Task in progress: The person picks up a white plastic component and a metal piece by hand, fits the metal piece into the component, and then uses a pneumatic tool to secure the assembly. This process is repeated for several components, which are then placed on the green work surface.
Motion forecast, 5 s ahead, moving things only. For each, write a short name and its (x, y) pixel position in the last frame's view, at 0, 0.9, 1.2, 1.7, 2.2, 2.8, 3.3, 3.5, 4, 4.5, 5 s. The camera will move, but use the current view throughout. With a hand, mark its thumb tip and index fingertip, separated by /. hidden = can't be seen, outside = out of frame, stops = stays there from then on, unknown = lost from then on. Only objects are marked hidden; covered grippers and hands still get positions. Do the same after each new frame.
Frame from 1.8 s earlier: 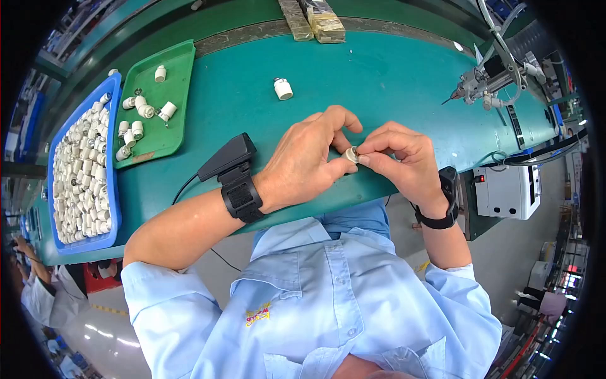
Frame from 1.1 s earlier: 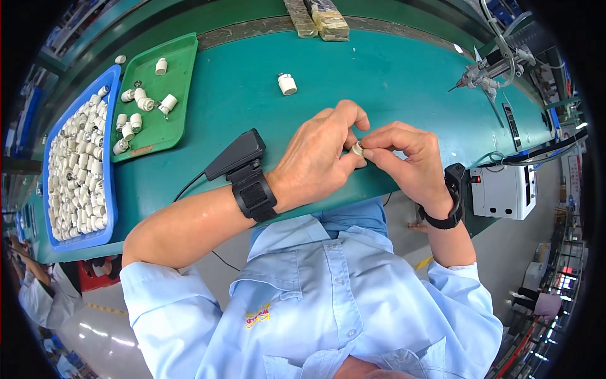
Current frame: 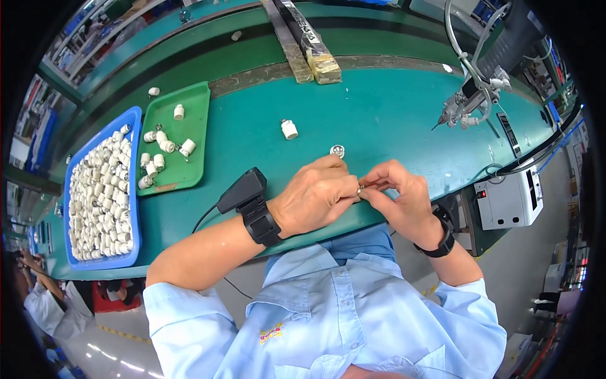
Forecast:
grey pneumatic screwdriver: (492, 62) (457, 99) (440, 116) (434, 122) (456, 96) (425, 109) (407, 121) (416, 108) (473, 89) (494, 47) (494, 47)
white cylindrical socket: (358, 192) (356, 186) (356, 185) (359, 185) (357, 185) (355, 184) (354, 184) (355, 183) (333, 142) stops
small metal bracket: (361, 189) (358, 184) (359, 183) (361, 183) (358, 182) (358, 182) (355, 182) (356, 182) (335, 138) stops
white cylindrical socket: (153, 91) (153, 91) (153, 91) (153, 91) (153, 91) (153, 91) (153, 91) (153, 91) (153, 91) (233, 53) hidden
left hand: (351, 199)/(350, 195) (352, 192)/(347, 191) (354, 192)/(344, 192) (356, 193)/(345, 191) (354, 193)/(348, 180) (355, 193)/(349, 171) (351, 190)/(348, 171) (350, 191)/(349, 172) (337, 194)/(344, 172) (233, 75)/(226, 56) (242, 59)/(243, 56)

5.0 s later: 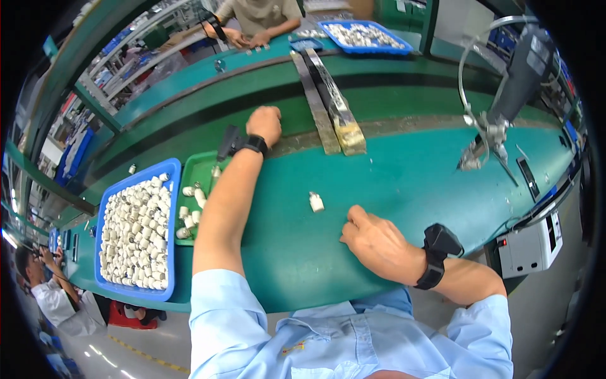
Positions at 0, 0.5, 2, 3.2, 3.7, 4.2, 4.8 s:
white cylindrical socket: hidden hidden (317, 294) (304, 264) (282, 287) (254, 297) (286, 284)
small metal bracket: hidden hidden (309, 289) (299, 271) hidden hidden hidden
left hand: (275, 123)/(276, 118) (229, 72)/(228, 74) (129, 11)/(103, 13) (91, 10)/(80, 23) (64, 238)/(65, 250) (96, 268)/(97, 277) (90, 242)/(89, 249)
right hand: (350, 244)/(353, 234) (342, 237)/(340, 219) (317, 292)/(314, 271) (305, 277)/(302, 260) (297, 287)/(292, 273) (278, 289)/(262, 275) (304, 277)/(289, 264)

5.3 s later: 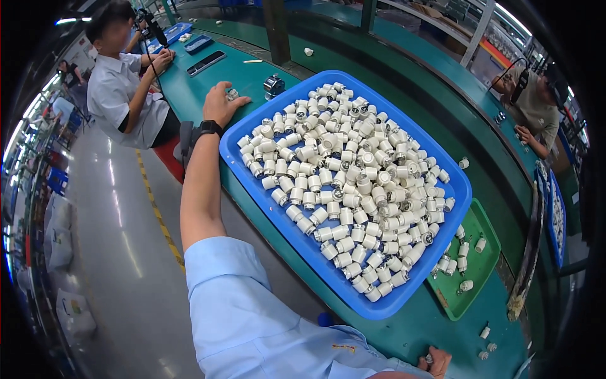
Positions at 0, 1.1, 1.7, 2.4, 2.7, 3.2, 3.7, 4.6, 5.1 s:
white cylindrical socket: (429, 358) (426, 355) (422, 353) (442, 372) (446, 374) (462, 375) outside (469, 373) (463, 375)
small metal bracket: hidden hidden (414, 351) hidden hidden hidden outside (470, 378) outside
handful of white sockets: (231, 94) (229, 96) (233, 99) (240, 103) stops
white cylindrical socket: (464, 163) (464, 163) (464, 163) (487, 191) (486, 208) (481, 241) (471, 280) stops
left hand: (246, 97)/(230, 86) (225, 105)/(211, 90) (267, 126)/(259, 102) (494, 191)/(495, 180) (476, 189)/(480, 182) (489, 311)/(497, 300) outside/(479, 376) outside/(473, 371) (458, 378)/(468, 375)
right hand: (424, 353)/(433, 344) (418, 358)/(428, 347) (417, 355)/(428, 347) (434, 376)/(447, 369) (440, 377)/(452, 370) outside/(468, 371) outside outside/(475, 376) outside/(476, 375)

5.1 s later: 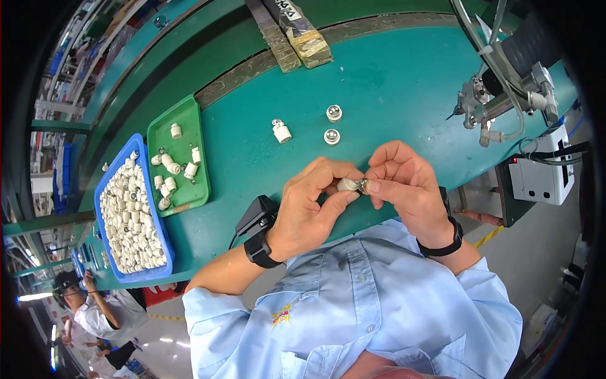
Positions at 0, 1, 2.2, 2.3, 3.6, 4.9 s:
grey pneumatic screwdriver: (516, 71) (516, 71) (516, 71) (516, 71) (474, 64) (404, 135)
white cylindrical socket: (348, 186) (357, 198) (354, 198) (354, 198) (339, 174) (344, 171)
small metal bracket: (363, 186) (366, 193) (358, 193) (358, 193) (340, 172) (345, 170)
left hand: (350, 194)/(355, 176) (361, 212)/(358, 187) (358, 211)/(349, 186) (357, 210)/(351, 185) (343, 179)/(333, 182) (346, 176)/(331, 182)
right hand: (374, 180)/(372, 161) (373, 196)/(370, 187) stops

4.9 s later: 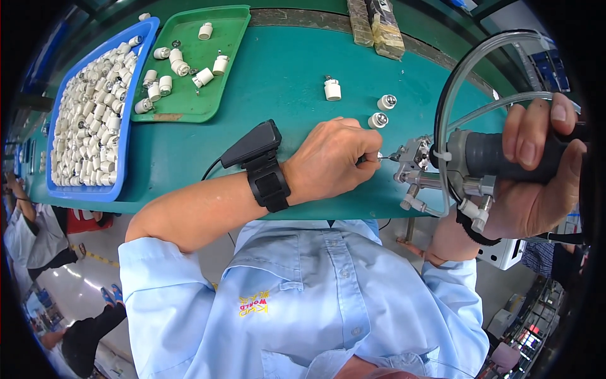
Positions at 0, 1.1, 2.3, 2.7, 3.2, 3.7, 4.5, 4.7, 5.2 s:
grey pneumatic screwdriver: (488, 154) (494, 142) (545, 149) (552, 166) (552, 165) (546, 143) stops
white cylindrical socket: (377, 156) (370, 155) (371, 152) (378, 121) stops
small metal bracket: (381, 155) (375, 155) (375, 152) (381, 119) stops
white cylindrical socket: (144, 16) (144, 16) (144, 16) (144, 16) outside outside (398, 165) (403, 181) (399, 192)
small metal bracket: hidden hidden hidden hidden hidden outside (326, 54) (347, 89) (391, 196)
left hand: (369, 162)/(358, 161) (373, 162)/(377, 132) (365, 159)/(369, 141) (361, 112)/(357, 98) outside outside (365, 169)/(385, 152) (373, 186)/(393, 168) (377, 199)/(391, 175)

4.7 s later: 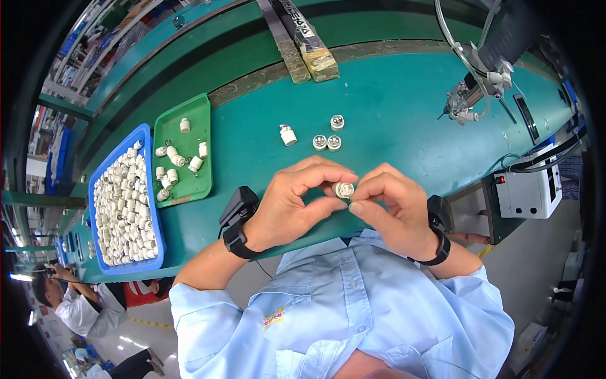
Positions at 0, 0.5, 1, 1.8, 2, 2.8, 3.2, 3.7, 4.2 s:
grey pneumatic screwdriver: (500, 52) (500, 52) (500, 52) (500, 52) (500, 52) (500, 52) (500, 52) (474, 72) (441, 97)
white cylindrical socket: (343, 190) (350, 200) (351, 202) (352, 209) (351, 209) (353, 216) (351, 195) (334, 184) (332, 185)
small metal bracket: (295, 130) (365, 202) (361, 201) (362, 208) (359, 205) (359, 214) (355, 193) (339, 182) (341, 182)
left hand: (342, 200)/(351, 179) (355, 210)/(355, 185) (351, 213)/(354, 198) (356, 219)/(354, 201) (356, 219)/(351, 200) (356, 226)/(353, 208) (348, 207)/(346, 198) (336, 196)/(332, 192) (337, 192)/(326, 192)
right hand: (356, 203)/(356, 197) (372, 195)/(369, 195) (370, 199)/(365, 191) (366, 210)/(365, 201) (367, 209)/(363, 201) (367, 216)/(364, 208) (377, 198)/(377, 179) unknown

